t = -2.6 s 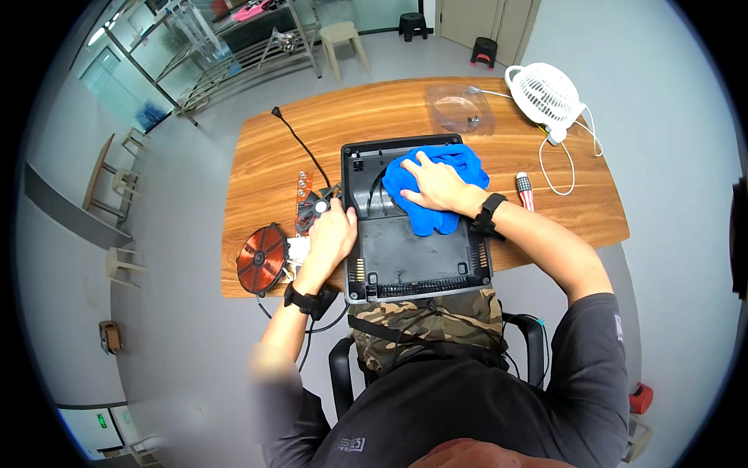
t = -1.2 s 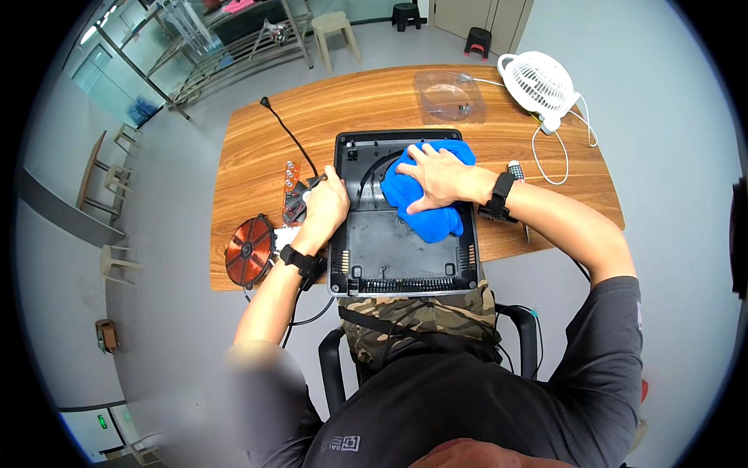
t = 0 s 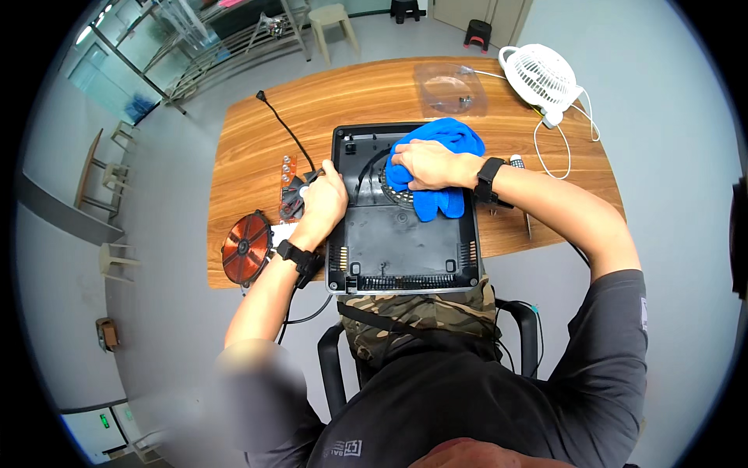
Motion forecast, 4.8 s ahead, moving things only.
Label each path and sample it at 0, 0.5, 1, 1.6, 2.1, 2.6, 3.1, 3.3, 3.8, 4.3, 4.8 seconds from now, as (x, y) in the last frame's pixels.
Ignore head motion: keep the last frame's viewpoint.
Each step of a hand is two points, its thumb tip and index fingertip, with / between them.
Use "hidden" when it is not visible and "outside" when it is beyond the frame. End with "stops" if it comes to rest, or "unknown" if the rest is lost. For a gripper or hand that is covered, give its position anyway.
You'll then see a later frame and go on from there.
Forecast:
blue cleaning cloth: (435, 167) (427, 171) (423, 171) (425, 137) (408, 158) (427, 160) (421, 157) (422, 159) (421, 158) (427, 157) (384, 161)
left hand: (340, 175)/(329, 174) (342, 174)/(329, 172) (341, 175)/(331, 174) (341, 175)/(332, 174) (342, 178)/(330, 175) (343, 177)/(332, 177) (342, 176)/(329, 175) (343, 175)/(329, 174) (342, 177)/(328, 175) (340, 189)/(328, 185) (340, 191)/(327, 186)
right hand: (412, 187)/(396, 166) (411, 177)/(402, 161) (400, 185)/(383, 165) (415, 132)/(405, 115) (395, 157)/(392, 140) (421, 154)/(425, 141) (419, 151)/(420, 142) (420, 151)/(421, 142) (419, 150)/(420, 141) (416, 151)/(418, 141) (369, 151)/(366, 134)

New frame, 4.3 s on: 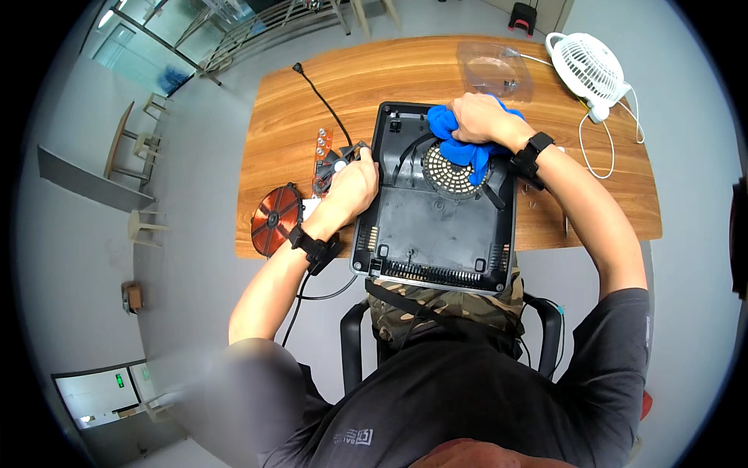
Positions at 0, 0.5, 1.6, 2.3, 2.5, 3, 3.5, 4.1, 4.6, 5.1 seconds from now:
blue cleaning cloth: (470, 139) (424, 140) (416, 139) (526, 125) (528, 150) (520, 166) (518, 164) (515, 158) (512, 151) (510, 170)
black plastic cooker housing: (437, 198) (438, 198) (439, 201) (441, 195) (440, 196) (438, 197) (440, 198) (438, 183) stops
right hand: (459, 132)/(461, 122) (409, 128)/(407, 111) (395, 131)/(382, 117) (523, 109)/(507, 85) (525, 140)/(513, 116) (508, 174)/(495, 153) (511, 165)/(500, 144) (499, 162)/(490, 141) (508, 146)/(502, 121) (493, 177)/(489, 156)

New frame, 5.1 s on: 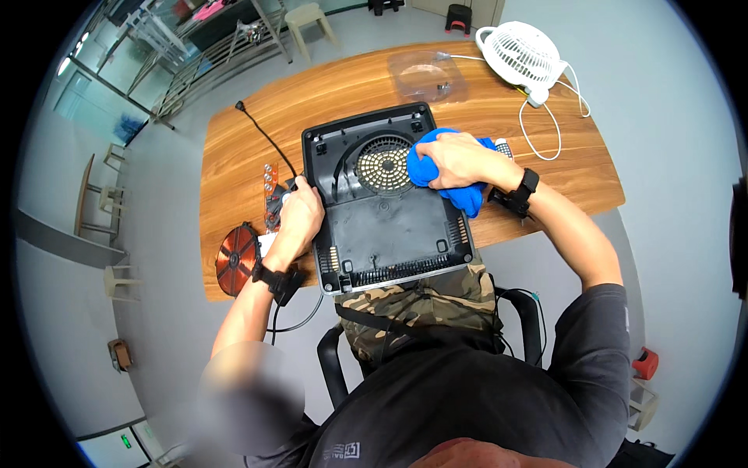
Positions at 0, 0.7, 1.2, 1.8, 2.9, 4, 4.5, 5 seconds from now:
blue cleaning cloth: (451, 171) (432, 158) (411, 166) (399, 172) (388, 177) (388, 178) (386, 191) (388, 202)
right hand: (436, 181)/(428, 162) (425, 162)/(418, 136) (381, 175)/(368, 157) (374, 182)/(358, 166) (361, 197)/(349, 180) (383, 203)/(352, 201) (371, 222)/(342, 213) (395, 240)/(360, 248)

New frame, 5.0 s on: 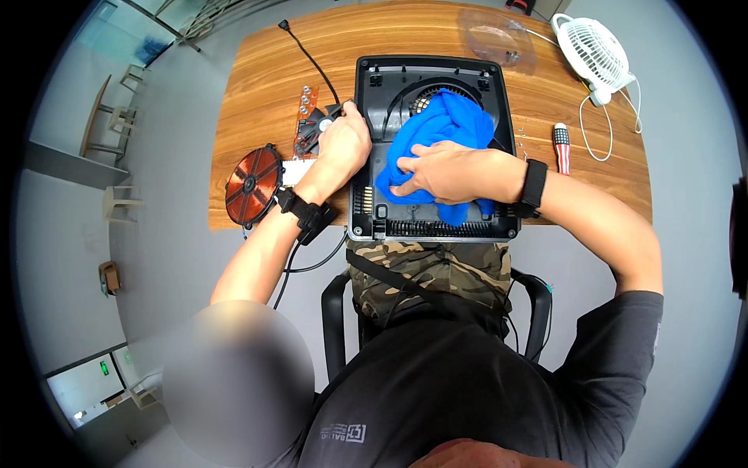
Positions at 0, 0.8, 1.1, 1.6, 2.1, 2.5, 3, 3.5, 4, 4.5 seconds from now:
blue cleaning cloth: (439, 153) (432, 158) (438, 159) (460, 162) (462, 167) (479, 170) (481, 170) (491, 132) (532, 89) (517, 140)
right hand: (437, 195)/(397, 196) (421, 195)/(381, 194) (440, 203)/(400, 208) (471, 210)/(437, 213) (469, 218)/(436, 216) (492, 216)/(473, 220) (495, 211)/(486, 200) (500, 152)/(494, 147) (554, 92)/(519, 69) (518, 151)/(502, 118)

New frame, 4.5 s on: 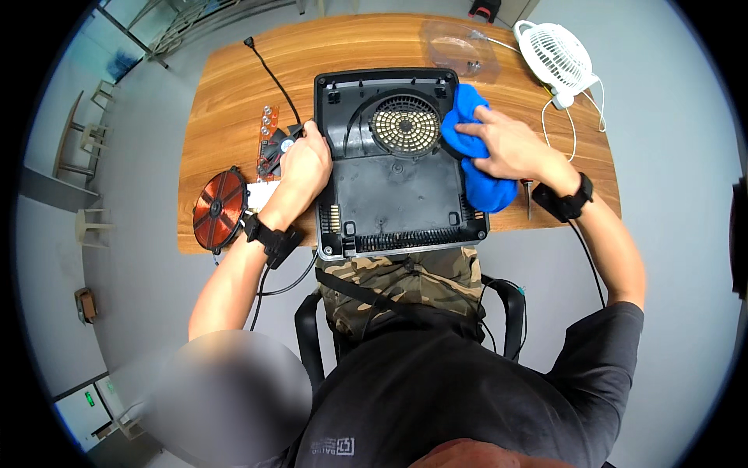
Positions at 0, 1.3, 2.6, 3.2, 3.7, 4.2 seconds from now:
blue cleaning cloth: (479, 150) (475, 152) (476, 163) (489, 191) (483, 185) (522, 131)
right hand: (481, 161)/(463, 129) (467, 161)/(460, 137) (464, 180)/(464, 160) (487, 208)/(482, 182) (483, 217)/(470, 191) (522, 129)/(518, 102)

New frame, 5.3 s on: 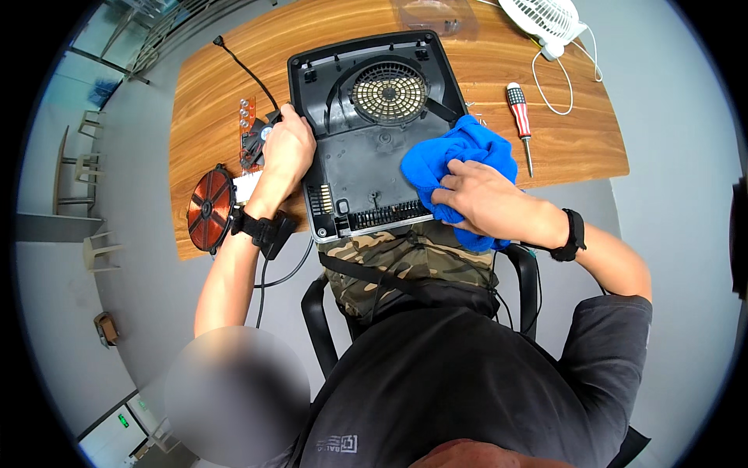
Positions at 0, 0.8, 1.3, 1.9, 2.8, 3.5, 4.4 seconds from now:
blue cleaning cloth: (462, 177) (440, 182) (410, 196) (412, 194) (383, 188) (378, 184) (498, 120)
right hand: (454, 225)/(441, 202) (416, 233)/(415, 205) (374, 246)/(366, 220) (376, 242)/(366, 217) (337, 247)/(328, 206) (336, 237)/(319, 220) (478, 131)/(475, 78)

